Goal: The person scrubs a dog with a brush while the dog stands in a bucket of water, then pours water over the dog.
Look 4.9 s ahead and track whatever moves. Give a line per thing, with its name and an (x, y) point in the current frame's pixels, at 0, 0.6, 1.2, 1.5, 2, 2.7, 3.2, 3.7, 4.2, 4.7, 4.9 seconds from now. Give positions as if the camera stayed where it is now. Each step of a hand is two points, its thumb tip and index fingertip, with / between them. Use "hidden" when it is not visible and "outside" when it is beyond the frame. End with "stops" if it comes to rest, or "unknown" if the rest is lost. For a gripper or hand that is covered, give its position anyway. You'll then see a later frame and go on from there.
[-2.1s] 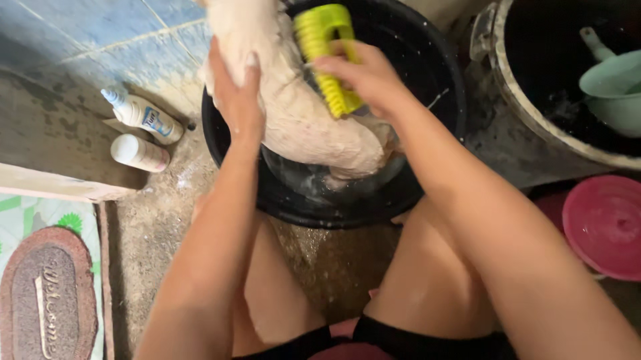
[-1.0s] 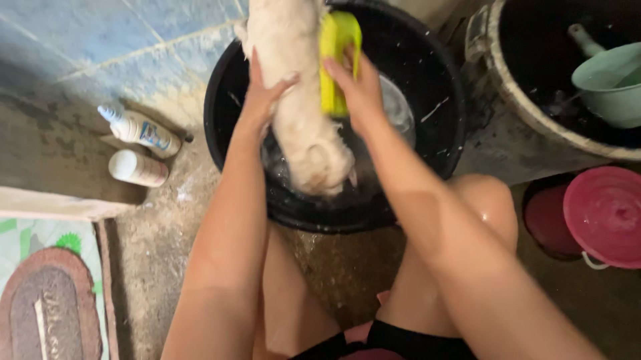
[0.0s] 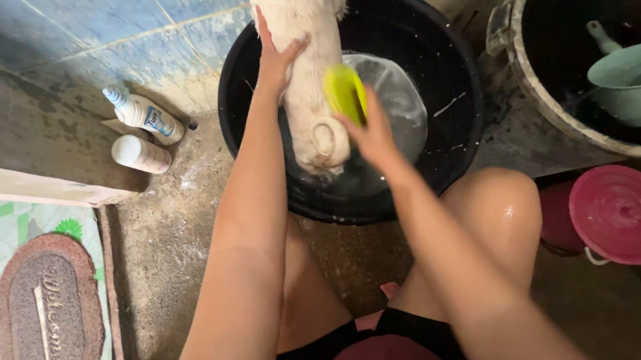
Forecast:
yellow scrub brush: (346, 96) (370, 131) (365, 141) (378, 117) (348, 117) (354, 131) (369, 139) (344, 121) (367, 120) (398, 101) (368, 91)
wet white dog: (312, 70) (325, 73) (308, 67) (298, 73) (294, 78) (292, 83) (287, 78) (279, 75) (259, 65) (252, 61) (254, 62)
left hand: (300, 45)/(258, 10) (338, 59)/(267, 28) (333, 120)/(272, 72) (333, 159)/(275, 121) (326, 189)/(294, 150) (318, 183)/(284, 149) (307, 182)/(288, 138) (305, 159)/(277, 138) (338, 135)/(340, 138) (314, 110)/(337, 102) (329, 105)/(344, 104)
right hand: (336, 118)/(358, 86) (361, 126)/(373, 116) (356, 130)/(375, 126) (372, 113)/(378, 108) (337, 136)/(361, 101) (336, 136)/(362, 109) (352, 131)/(366, 128) (342, 118)/(351, 117) (361, 109)/(373, 109) (380, 96)/(390, 91) (362, 100)/(380, 79)

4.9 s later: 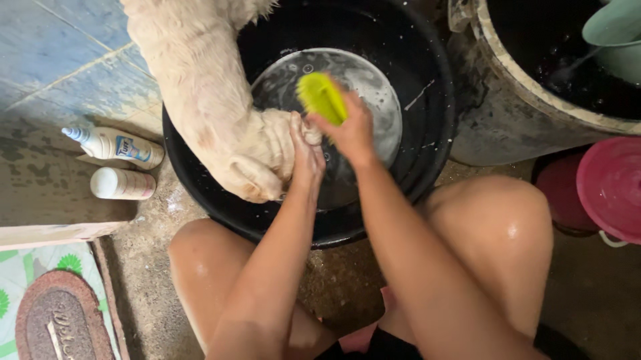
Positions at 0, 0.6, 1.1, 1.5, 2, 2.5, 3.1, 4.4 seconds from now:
yellow scrub brush: (322, 99) (351, 48) (347, 38) (325, 66) (336, 117) (382, 25) (344, 55) (351, 80)
wet white dog: (202, 85) (201, 86) (200, 83) (199, 87) (195, 82) (189, 81) (189, 80) (192, 85)
left hand: (291, 116)/(307, 112) (297, 109)/(316, 93) (309, 112)/(307, 89) (307, 111)/(314, 95) (302, 105)/(313, 79) (298, 108)/(311, 86) (302, 109)/(302, 93) (296, 106)/(297, 102)
right hand: (317, 110)/(334, 85) (334, 67)/(360, 33) (327, 69)/(337, 15) (325, 103)/(318, 60) (333, 97)/(349, 97) (384, 4)/(392, 2) (354, 33)/(344, 42) (356, 54)/(344, 84)

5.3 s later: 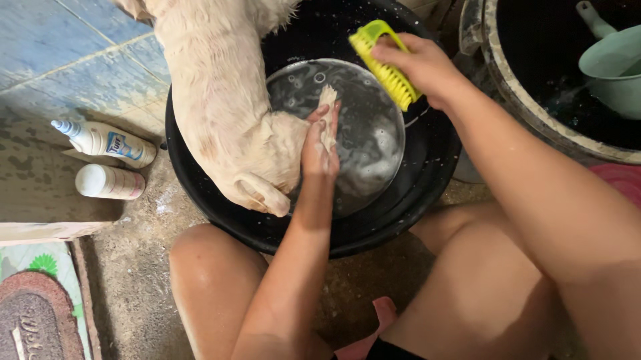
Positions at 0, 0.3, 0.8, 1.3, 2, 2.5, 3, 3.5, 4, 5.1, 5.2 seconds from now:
yellow scrub brush: (385, 63) (321, 62) (361, 33) (320, 108) (367, 101) (363, 121) (379, 176) (404, 70) (254, 129) (235, 147) (227, 146)
wet white dog: (218, 88) (218, 87) (216, 93) (214, 98) (186, 120) (199, 129) (266, 119) (305, 96) (295, 80) (299, 60) (296, 60)
left hand: (321, 123)/(324, 108) (328, 124)/(331, 118) (315, 121)/(315, 115) (326, 130)/(314, 105) (334, 135)/(339, 119) (145, 128)/(174, 113) (243, 97)/(189, 93) (278, 57)/(253, 56) (246, 77)/(251, 73) (286, 161)/(286, 145) (286, 163)/(281, 146)
right hand: (376, 47)/(370, 48) (316, 80)/(329, 36) (355, 78)/(372, 27) (329, 113)/(331, 68) (362, 124)/(369, 86) (349, 135)/(357, 102) (373, 193)/(364, 165) (397, 106)/(392, 76) (268, 153)/(264, 119) (243, 173)/(236, 135) (247, 181)/(227, 136)

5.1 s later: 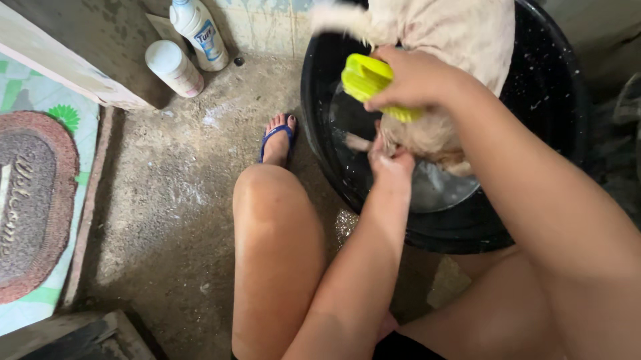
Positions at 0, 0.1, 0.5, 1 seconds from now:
yellow scrub brush: (376, 86) (379, 80) (425, 156) (460, 161)
wet white dog: (461, 42) (465, 40) (474, 40) (499, 48)
left hand: (383, 128)/(387, 114) (387, 130)/(388, 112) (384, 121)/(405, 124) (386, 118)/(436, 95)
right hand: (372, 114)/(378, 75) (377, 123)/(382, 70) (428, 182)/(428, 125) (440, 176)/(472, 119)

